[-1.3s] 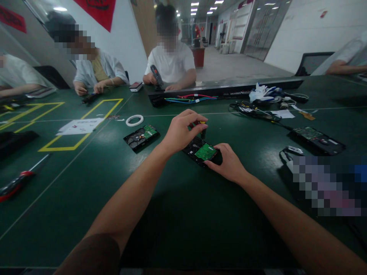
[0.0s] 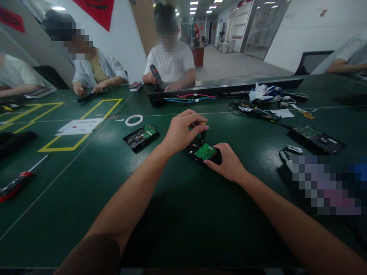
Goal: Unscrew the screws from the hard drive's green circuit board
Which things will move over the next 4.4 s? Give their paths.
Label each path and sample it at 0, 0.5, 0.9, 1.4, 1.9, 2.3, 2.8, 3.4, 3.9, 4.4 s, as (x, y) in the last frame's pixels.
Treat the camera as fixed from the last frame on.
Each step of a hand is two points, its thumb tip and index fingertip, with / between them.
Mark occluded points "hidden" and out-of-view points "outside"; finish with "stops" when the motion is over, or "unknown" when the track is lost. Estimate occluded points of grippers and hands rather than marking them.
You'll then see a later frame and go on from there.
left hand: (207, 125)/(207, 123) (211, 129)/(203, 127) (204, 126)/(213, 123) (210, 131)/(202, 126) (204, 127)/(213, 123) (210, 133)/(205, 127) (207, 130)/(208, 123) (207, 129)/(208, 123) (209, 132)/(206, 126) (207, 129)/(208, 123)

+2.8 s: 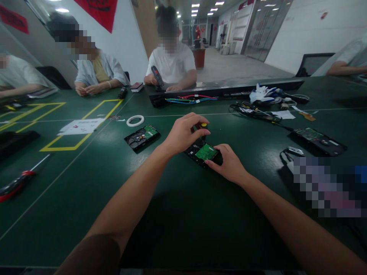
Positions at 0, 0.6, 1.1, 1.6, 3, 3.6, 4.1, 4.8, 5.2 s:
left hand: (208, 131)/(208, 125) (208, 130)/(208, 124) (210, 133)/(206, 127) (208, 130)/(209, 124) (209, 131)/(209, 126) (212, 135)/(204, 129) (214, 138)/(205, 132) (209, 129)/(213, 124) (213, 135)/(206, 131)

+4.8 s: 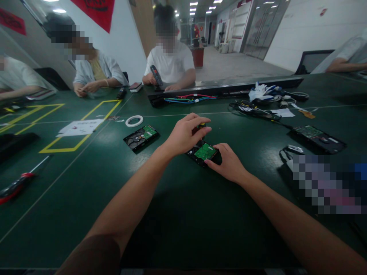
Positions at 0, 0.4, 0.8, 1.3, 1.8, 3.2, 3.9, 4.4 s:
left hand: (208, 128)/(212, 122) (212, 134)/(205, 130) (208, 131)/(212, 125) (209, 133)/(208, 127) (211, 133)/(207, 128) (211, 135)/(203, 128) (211, 134)/(207, 126) (210, 133)/(210, 125)

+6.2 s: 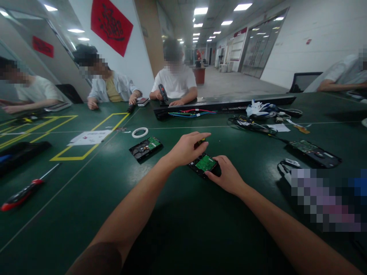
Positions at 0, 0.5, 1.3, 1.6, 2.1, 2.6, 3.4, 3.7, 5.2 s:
right hand: (208, 171)/(211, 159) (208, 172)/(211, 159) (205, 174)/(211, 159) (206, 172)/(211, 156) (208, 174)/(211, 160) (208, 173)/(210, 160) (208, 172)/(211, 156) (212, 166)/(213, 156) (212, 165)/(213, 156)

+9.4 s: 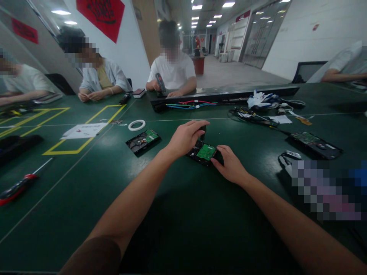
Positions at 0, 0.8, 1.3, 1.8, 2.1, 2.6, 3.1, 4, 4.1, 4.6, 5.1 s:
small black screwdriver with yellow cap: (202, 134) (204, 133) (204, 133) (203, 134) (204, 134) (206, 133) (205, 134) (205, 133) (205, 133) (210, 137) (208, 135)
left hand: (203, 130)/(210, 123) (206, 132)/(211, 125) (207, 133)/(210, 125) (201, 130)/(211, 122) (206, 132)/(211, 124) (205, 132)/(214, 122) (206, 133)/(214, 122) (205, 132)/(210, 122) (206, 133)/(210, 122) (213, 137)/(217, 127) (208, 134)/(216, 121)
right hand: (213, 158)/(214, 148) (213, 158)/(214, 148) (213, 158)/(214, 148) (213, 158)/(214, 147) (213, 158)/(214, 147) (213, 158)/(214, 148) (213, 158)/(214, 148) (202, 166)/(213, 142) (202, 166)/(213, 142) (209, 169)/(216, 144) (210, 169)/(216, 145)

